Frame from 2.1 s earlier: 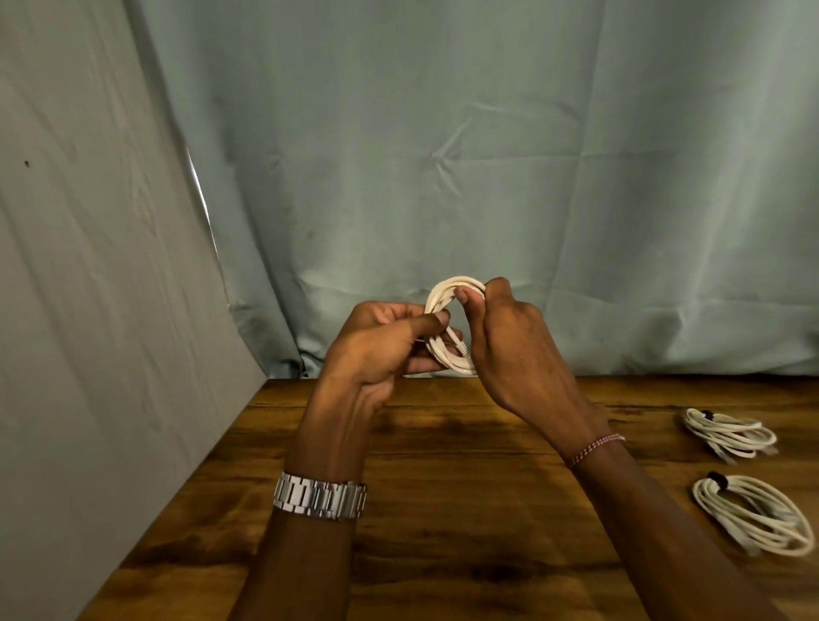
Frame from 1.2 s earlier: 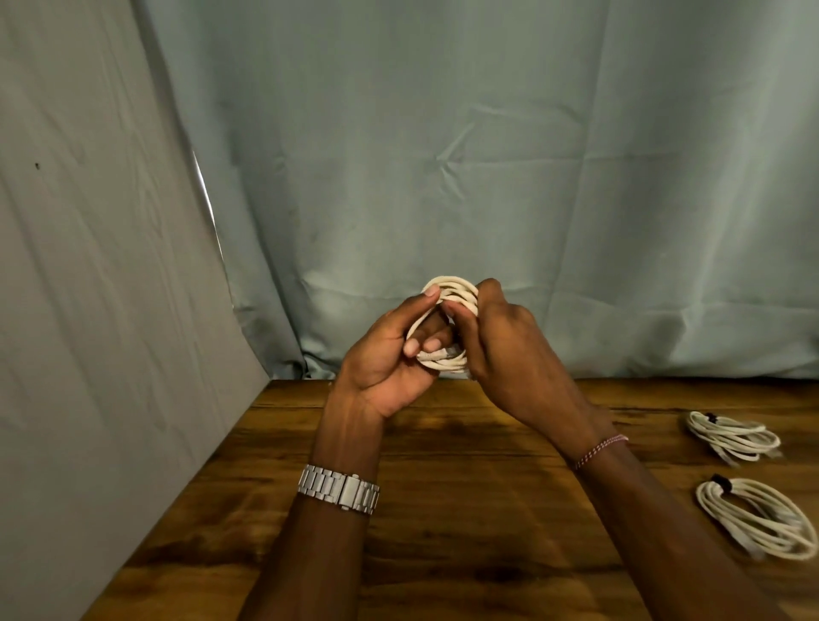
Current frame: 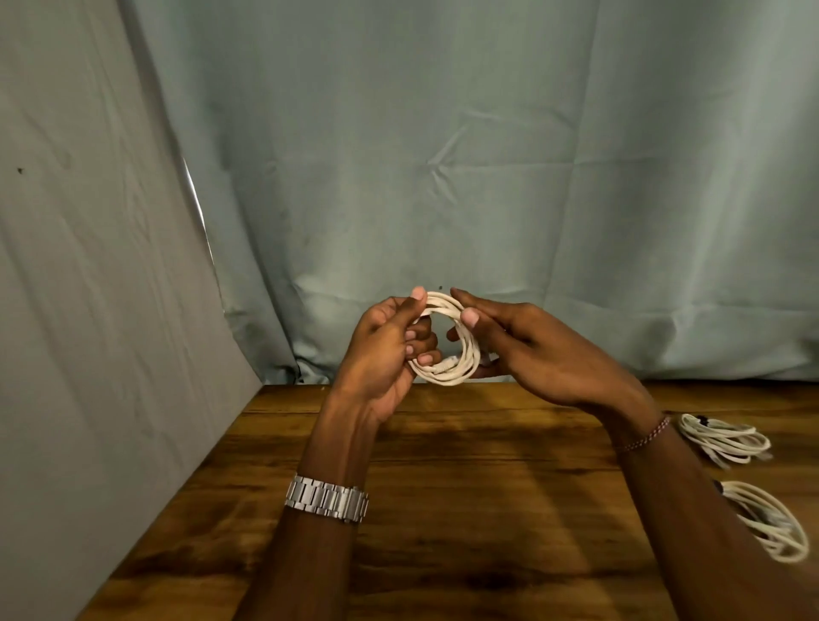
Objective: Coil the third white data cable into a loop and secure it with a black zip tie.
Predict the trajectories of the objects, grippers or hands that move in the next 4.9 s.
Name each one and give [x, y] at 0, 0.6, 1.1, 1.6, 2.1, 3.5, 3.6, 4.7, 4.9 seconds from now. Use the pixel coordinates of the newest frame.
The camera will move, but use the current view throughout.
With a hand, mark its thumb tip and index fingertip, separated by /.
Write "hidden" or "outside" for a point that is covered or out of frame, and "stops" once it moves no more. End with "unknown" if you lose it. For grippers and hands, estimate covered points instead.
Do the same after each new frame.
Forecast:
coiled white data cable: [445, 338] [445, 341] [456, 343] [444, 344] [456, 345] [454, 347] [449, 354] [480, 348] [505, 354]
left hand: [424, 294]/[434, 306] [416, 294]/[436, 308] [429, 294]/[454, 308] [429, 293]/[437, 317] [441, 293]/[441, 321] [427, 295]/[462, 319] [425, 306]/[457, 338] [446, 304]/[457, 336] [474, 302]/[485, 340]
right hand: [465, 311]/[445, 285] [454, 309]/[434, 300] [471, 323]/[453, 288] [455, 345]/[430, 295] [456, 351]/[438, 292] [467, 327]/[437, 289] [465, 337]/[431, 302] [512, 331]/[495, 289] [527, 342]/[513, 301]

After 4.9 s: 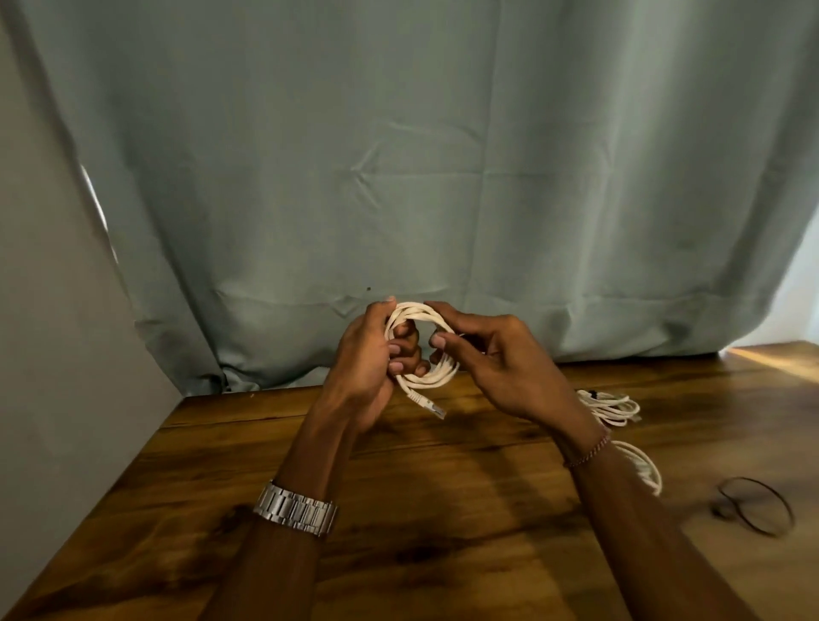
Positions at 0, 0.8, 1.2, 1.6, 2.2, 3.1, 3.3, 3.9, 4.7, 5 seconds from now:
coiled white data cable: [421, 347] [576, 387] [645, 419] [666, 429] [558, 389] [338, 327] [337, 328] [336, 331] [347, 332] [343, 330]
black zip tie: [754, 506] [754, 506] [754, 506] [708, 461] [613, 369] [361, 363] [366, 352] stops
left hand: [393, 301]/[403, 336] [547, 333]/[550, 367] [614, 366]/[611, 394] [633, 374]/[630, 409] [529, 340]/[533, 380] [312, 291]/[334, 317] [313, 290]/[337, 323] [315, 291]/[335, 327] [326, 296]/[346, 318] [330, 287]/[346, 306]
right hand: [439, 335]/[426, 299] [588, 372]/[572, 341] [742, 446]/[726, 433] [737, 515]/[726, 510] [621, 334]/[617, 338] [336, 322]/[351, 299] [335, 320]/[352, 309] [332, 332]/[352, 306] [343, 323]/[343, 269] [341, 320]/[350, 273]

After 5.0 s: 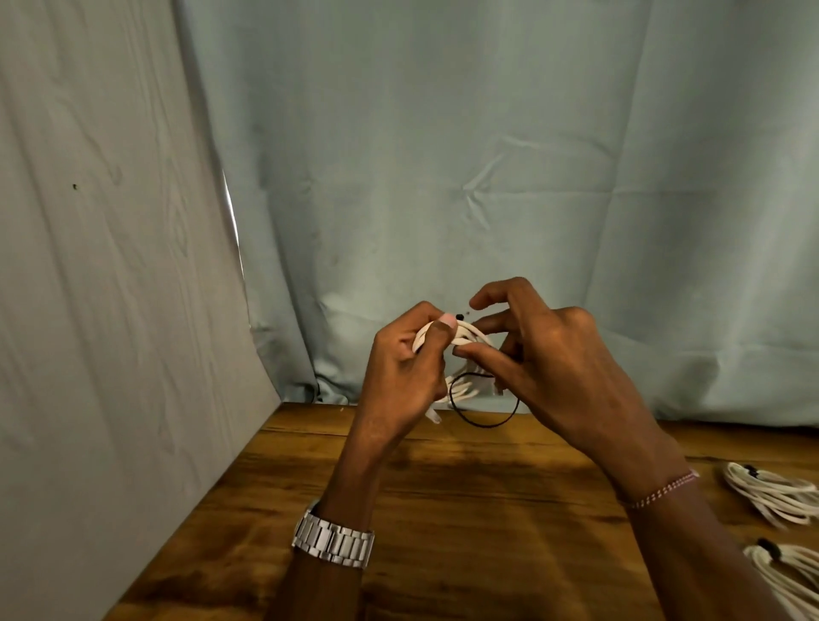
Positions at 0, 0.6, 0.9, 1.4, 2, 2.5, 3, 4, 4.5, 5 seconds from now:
coiled white data cable: [456, 362] [440, 365] [437, 367] [431, 365] [426, 362] [432, 351] [436, 344] [463, 351] stops
black zip tie: [482, 394] [469, 335] [443, 359] [461, 321] [471, 367] [451, 382] [441, 391] [480, 382] stops
left hand: [445, 313]/[461, 336] [416, 318]/[434, 326] [415, 320]/[433, 327] [411, 324]/[426, 332] [406, 317]/[421, 319] [415, 298]/[431, 302] [417, 290]/[435, 295] [456, 285]/[473, 292] [457, 290]/[475, 297] [454, 292]/[471, 296]
right hand: [457, 353]/[471, 300] [485, 356]/[453, 326] [464, 363]/[442, 326] [476, 309]/[459, 287] [494, 309]/[515, 274] [488, 315]/[471, 275] [500, 318]/[501, 302] [500, 304]/[498, 293] [499, 305]/[496, 293] [498, 305]/[491, 295]

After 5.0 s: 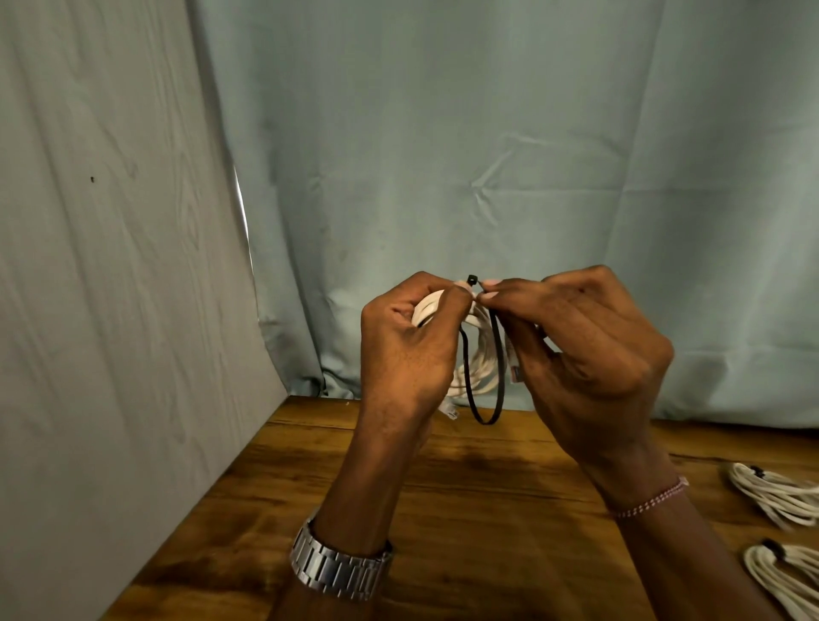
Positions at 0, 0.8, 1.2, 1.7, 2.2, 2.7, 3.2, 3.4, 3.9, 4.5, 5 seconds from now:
coiled white data cable: [466, 346] [465, 346] [468, 351] [468, 353] [479, 364] [486, 377] [488, 376] [491, 378] [496, 379] [496, 376] [519, 381]
black zip tie: [482, 374] [482, 373] [478, 375] [481, 371] [475, 366] [479, 357] [492, 312] [494, 316] [514, 298] [508, 291] [544, 299]
left hand: [462, 286]/[478, 290] [464, 289]/[481, 297] [465, 292]/[481, 304] [465, 292]/[484, 306] [475, 304]/[492, 326] [483, 314]/[497, 341] [475, 312]/[491, 335] [477, 312]/[494, 339] [483, 313]/[488, 341] [476, 315]/[486, 337] [501, 320]/[528, 334]
right hand: [505, 299]/[499, 289] [501, 303]/[495, 290] [502, 303]/[497, 298] [497, 307]/[494, 293] [516, 310]/[505, 272] [519, 301]/[517, 290] [511, 312]/[534, 236] [502, 307]/[507, 242] [532, 293]/[540, 284] [516, 305]/[516, 294] [558, 293]/[560, 297]

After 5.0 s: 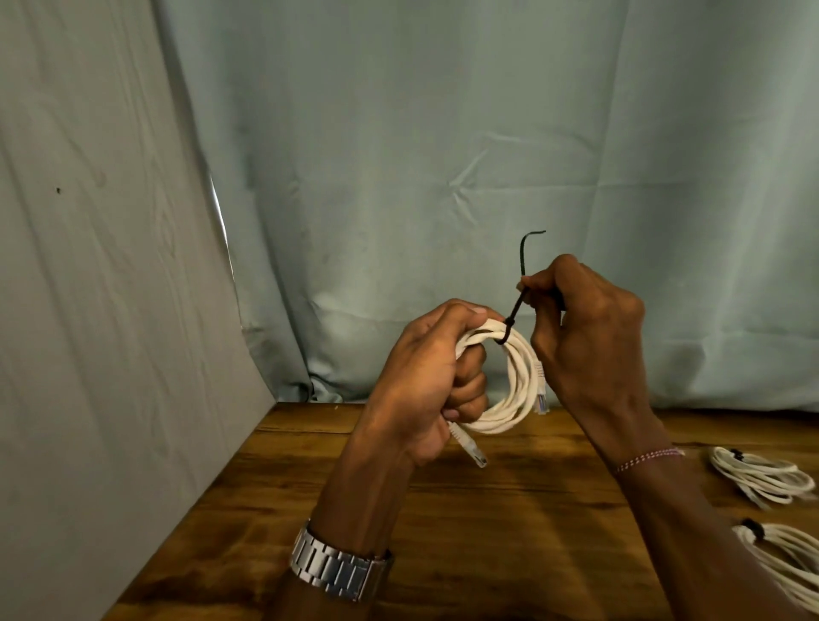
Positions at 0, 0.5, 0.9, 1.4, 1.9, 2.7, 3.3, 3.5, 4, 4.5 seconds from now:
coiled white data cable: [498, 376] [485, 365] [477, 363] [492, 366] [482, 368] [462, 376] [455, 368] [456, 356] [450, 349] [443, 349]
black zip tie: [521, 294] [518, 258] [503, 281] [503, 276] [490, 314] [485, 325] [490, 312] [485, 321] [466, 364] [449, 358]
left hand: [479, 316]/[505, 330] [490, 323]/[495, 315] [476, 320]/[484, 317] [469, 303]/[486, 342] [471, 316]/[481, 332] [463, 338]/[461, 346] [448, 318]/[443, 334] [444, 306]/[443, 322] [431, 301]/[450, 315] [440, 307]/[446, 317]
right hand: [534, 288]/[536, 292] [523, 280]/[541, 254] [493, 287]/[487, 299] [503, 284]/[505, 291] [490, 288]/[491, 296] [472, 309]/[470, 316] [467, 316]/[465, 325] [463, 319]/[460, 321] [456, 333]/[449, 329] [468, 343]/[448, 329]

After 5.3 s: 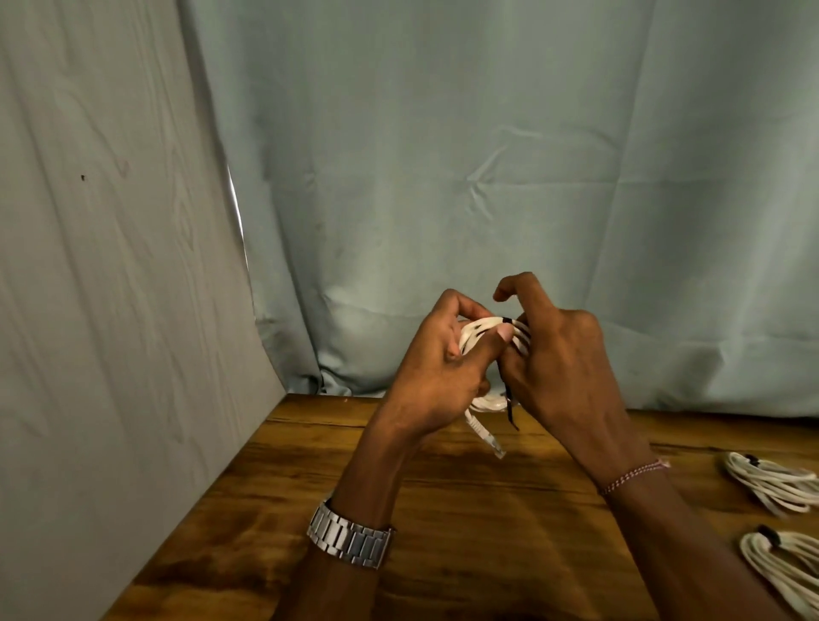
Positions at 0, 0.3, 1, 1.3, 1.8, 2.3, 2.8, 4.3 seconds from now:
coiled white data cable: [493, 364] [495, 365] [486, 364] [493, 368] [498, 385] [475, 360] [457, 344] [479, 355]
black zip tie: [508, 384] [487, 374] [530, 272] [529, 283] [517, 319] [512, 314] [480, 340] [468, 360]
left hand: [506, 326]/[491, 321] [499, 326]/[482, 325] [488, 326]/[477, 323] [498, 333]/[484, 327] [504, 352]/[494, 348] [475, 323]/[479, 330] [445, 304]/[453, 314] [481, 320]/[492, 317]
right hand: [498, 336]/[498, 291] [484, 338]/[477, 309] [534, 310]/[512, 293] [513, 311]/[507, 291] [519, 295]/[514, 295] [505, 300]/[498, 293] [475, 326]/[461, 316] [484, 331]/[494, 309]

